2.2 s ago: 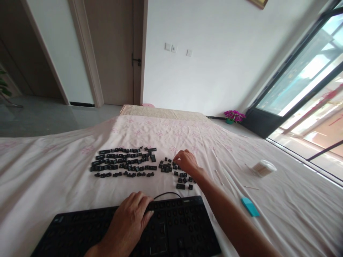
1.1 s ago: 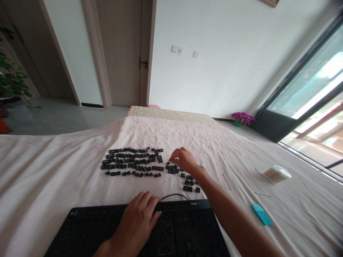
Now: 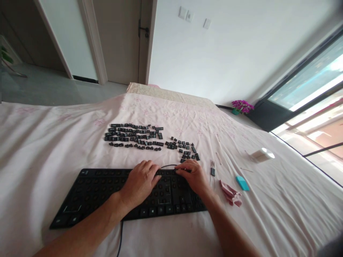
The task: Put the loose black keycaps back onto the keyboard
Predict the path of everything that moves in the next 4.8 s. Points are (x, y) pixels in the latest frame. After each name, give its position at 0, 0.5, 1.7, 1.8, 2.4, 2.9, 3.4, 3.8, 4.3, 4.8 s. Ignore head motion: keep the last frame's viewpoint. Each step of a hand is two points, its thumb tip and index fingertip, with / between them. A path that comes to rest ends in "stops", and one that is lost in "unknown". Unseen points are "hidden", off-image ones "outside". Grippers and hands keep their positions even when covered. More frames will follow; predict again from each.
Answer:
left hand: (159, 176)/(160, 171) (159, 176)/(160, 170) (158, 177)/(160, 170) (158, 177)/(160, 171) (159, 178)/(164, 170) (159, 178)/(164, 169) (164, 182)/(173, 172) stops
right hand: (178, 170)/(175, 169) (176, 171)/(173, 171) (176, 171)/(172, 171) (176, 171)/(172, 172) (177, 176)/(171, 171) (177, 173)/(172, 171) (177, 172)/(172, 170) (179, 173)/(174, 172) (178, 177)/(172, 177) (177, 172)/(173, 172)

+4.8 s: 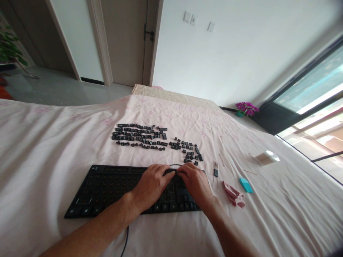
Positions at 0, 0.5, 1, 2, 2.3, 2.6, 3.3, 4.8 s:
small black keycap: (176, 138) (176, 138) (176, 138) (176, 138) (176, 138) (176, 138) hidden (183, 172)
right hand: (182, 171)/(177, 172) (184, 170)/(179, 169) (182, 171)/(176, 170) (184, 177)/(176, 171) (189, 145)/(184, 144) (180, 138)/(177, 138) (175, 137)/(173, 136) (186, 172)/(183, 177)

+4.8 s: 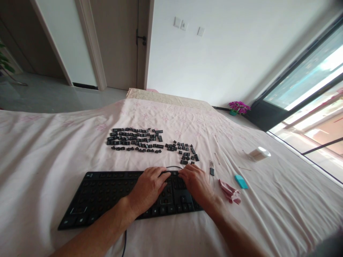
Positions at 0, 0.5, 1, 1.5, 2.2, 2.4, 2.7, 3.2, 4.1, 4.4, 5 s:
small black keycap: (179, 173) (179, 173) (179, 173) (179, 173) (179, 173) (179, 173) (179, 173) (173, 174) (163, 167) stops
right hand: (182, 173)/(180, 178) (185, 182)/(177, 174) (183, 173)/(178, 175) (182, 174)/(178, 176) (183, 175)/(179, 174) (184, 175)/(179, 174) (183, 175)/(179, 175) (177, 177)/(174, 178) (167, 169)/(165, 167) stops

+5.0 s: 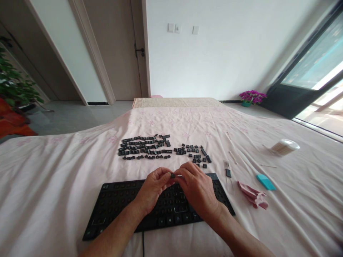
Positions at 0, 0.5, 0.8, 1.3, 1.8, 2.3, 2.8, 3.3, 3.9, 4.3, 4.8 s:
small black keycap: (173, 176) (172, 173) (171, 174) (172, 173) (193, 173) (191, 177) (191, 178) (190, 178) (193, 185) stops
left hand: (171, 174)/(172, 174) (171, 175)/(169, 173) (173, 175)/(173, 171) (171, 172)/(175, 172) (173, 177)/(176, 174) (171, 183)/(176, 178) (171, 183)/(175, 178) (171, 184)/(175, 178) (182, 195)/(174, 176) (182, 193)/(173, 177) (172, 181)/(172, 178)
right hand: (177, 176)/(175, 176) (176, 173)/(172, 173) (174, 177)/(165, 168) (176, 174)/(169, 167) (197, 172)/(192, 172) (195, 178)/(190, 177) (197, 182)/(191, 182) (199, 186)/(190, 184) (212, 170)/(202, 165) (214, 182)/(207, 175) (220, 186)/(214, 178)

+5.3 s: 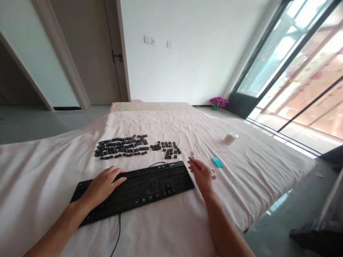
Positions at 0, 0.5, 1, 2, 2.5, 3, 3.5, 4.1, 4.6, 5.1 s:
wire keycap puller with black handle: (193, 156) (193, 162) (184, 172) (172, 178) (172, 181) (181, 179) (181, 178) (92, 191) (74, 202) (73, 204)
left hand: (125, 177)/(127, 173) (115, 177)/(117, 175) (146, 182)/(151, 180) (168, 192)/(167, 182) (169, 194)/(165, 185) (170, 191)/(167, 183) (163, 189)/(162, 180) (61, 230)/(68, 209) (60, 231)/(65, 214) (60, 230)/(63, 219)
right hand: (192, 162)/(190, 157) (199, 165)/(190, 163) (186, 166)/(183, 166) (167, 175)/(166, 183) (167, 179)/(167, 188) (175, 178)/(174, 189) (177, 176)/(172, 184) (74, 199)/(73, 205) (52, 210)/(54, 220) (46, 220)/(54, 224)

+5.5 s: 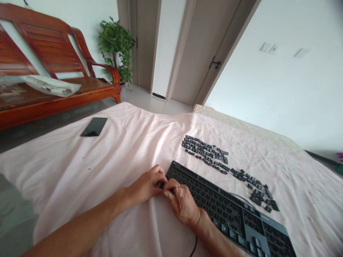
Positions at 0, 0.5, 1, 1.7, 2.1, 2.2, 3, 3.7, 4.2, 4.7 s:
wire keycap puller with black handle: (173, 189) (182, 190) (203, 183) (204, 179) (199, 183) (198, 187) (186, 184) (186, 191) (191, 196) (204, 186)
wide black keycap: hidden (163, 186) (164, 179) (168, 142) (167, 143) stops
black keycap: hidden hidden (172, 191) (172, 191) (172, 191) (172, 191) (170, 190) (168, 188) (169, 171) (169, 156)
left hand: (168, 191)/(167, 187) (169, 190)/(167, 188) (165, 184)/(166, 178) (170, 147)/(170, 142) (169, 147)/(169, 144) (170, 146)/(169, 144) (175, 164)/(176, 159) (177, 194)/(173, 195) (178, 193)/(179, 193) (168, 156)/(169, 154)
right hand: (167, 190)/(166, 193) (176, 192)/(173, 195) (197, 180)/(190, 184) (199, 177)/(191, 179) (194, 180)/(186, 184) (191, 183)/(185, 188) (178, 184)/(175, 192) (179, 191)/(175, 194) (184, 194)/(180, 198) (198, 183)/(191, 186)

